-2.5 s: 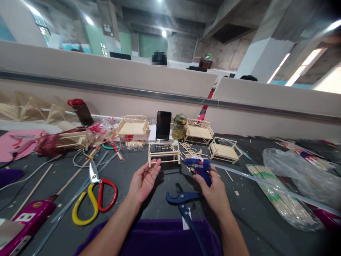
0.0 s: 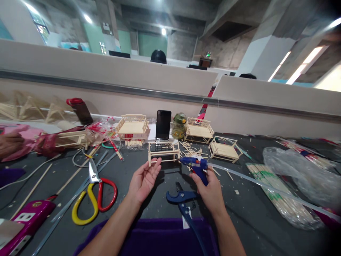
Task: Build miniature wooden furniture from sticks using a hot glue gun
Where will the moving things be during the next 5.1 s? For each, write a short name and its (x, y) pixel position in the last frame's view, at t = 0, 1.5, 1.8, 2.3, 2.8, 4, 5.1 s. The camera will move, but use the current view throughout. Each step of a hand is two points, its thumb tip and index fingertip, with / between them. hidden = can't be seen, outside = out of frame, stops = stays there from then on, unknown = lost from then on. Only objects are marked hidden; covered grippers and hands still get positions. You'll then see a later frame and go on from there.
blue hot glue gun: (197, 165) (202, 165) (202, 165) (199, 165) (188, 165) (216, 165) (180, 158)
left hand: (150, 164)/(154, 159) (150, 164)/(154, 158) (151, 164)/(155, 158) (150, 164)/(155, 158) (149, 163)/(155, 158) (142, 163)/(155, 158) (144, 161)/(156, 158)
right hand: (194, 174)/(196, 167) (198, 173)/(201, 165) (199, 173)/(201, 166) (196, 173)/(198, 166) (185, 175)/(186, 166) (209, 172)/(210, 171) (174, 165)/(176, 158)

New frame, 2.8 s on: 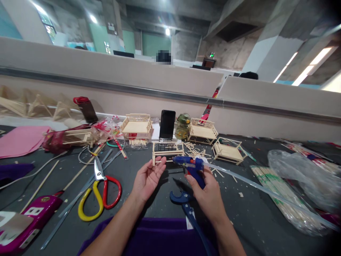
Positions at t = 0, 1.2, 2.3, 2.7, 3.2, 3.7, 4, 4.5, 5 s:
blue hot glue gun: (192, 165) (221, 167) (185, 158) (183, 158) (183, 158) (184, 159) (211, 157) (208, 158) (204, 159)
left hand: (153, 162)/(159, 157) (146, 162)/(159, 158) (148, 160)/(160, 157) (148, 160)/(161, 157) (165, 172)/(166, 166) (174, 162)/(173, 162) stops
right hand: (190, 176)/(191, 167) (214, 173)/(215, 172) (179, 165)/(181, 158) (178, 164)/(179, 158) (178, 164)/(179, 159) (179, 165)/(181, 159) (202, 161)/(203, 157) (199, 162)/(200, 160) (196, 164)/(199, 161)

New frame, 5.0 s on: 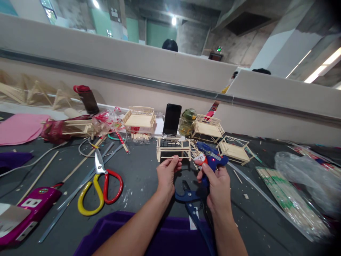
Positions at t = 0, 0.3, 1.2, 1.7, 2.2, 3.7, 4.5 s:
blue hot glue gun: (213, 158) (203, 157) (213, 157) (203, 158) (190, 162) (184, 163) (185, 164)
right hand: (204, 163)/(206, 160) (195, 165)/(198, 161) (204, 163)/(208, 161) (195, 166)/(199, 161) (184, 172)/(186, 163) (180, 174)/(180, 166) (182, 174)/(182, 165)

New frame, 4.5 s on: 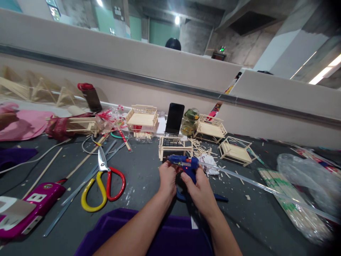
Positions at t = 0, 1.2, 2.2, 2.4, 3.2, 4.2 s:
blue hot glue gun: (188, 163) (187, 163) (194, 161) (195, 161) (223, 160) (218, 174)
right hand: (184, 173)/(184, 164) (184, 174)/(184, 166) (189, 171)/(190, 162) (189, 170)/(190, 162) (216, 160)/(214, 161) (212, 180)/(215, 169)

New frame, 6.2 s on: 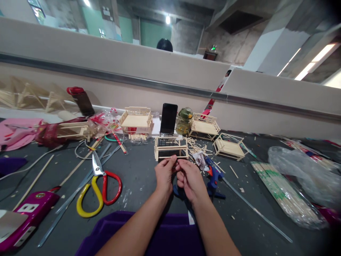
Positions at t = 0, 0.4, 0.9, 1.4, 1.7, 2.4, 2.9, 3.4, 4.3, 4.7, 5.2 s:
left hand: (178, 156)/(176, 158) (178, 156)/(177, 158) (177, 156)/(177, 158) (177, 156)/(176, 158) (178, 159)/(175, 158) (161, 158)/(158, 154) stops

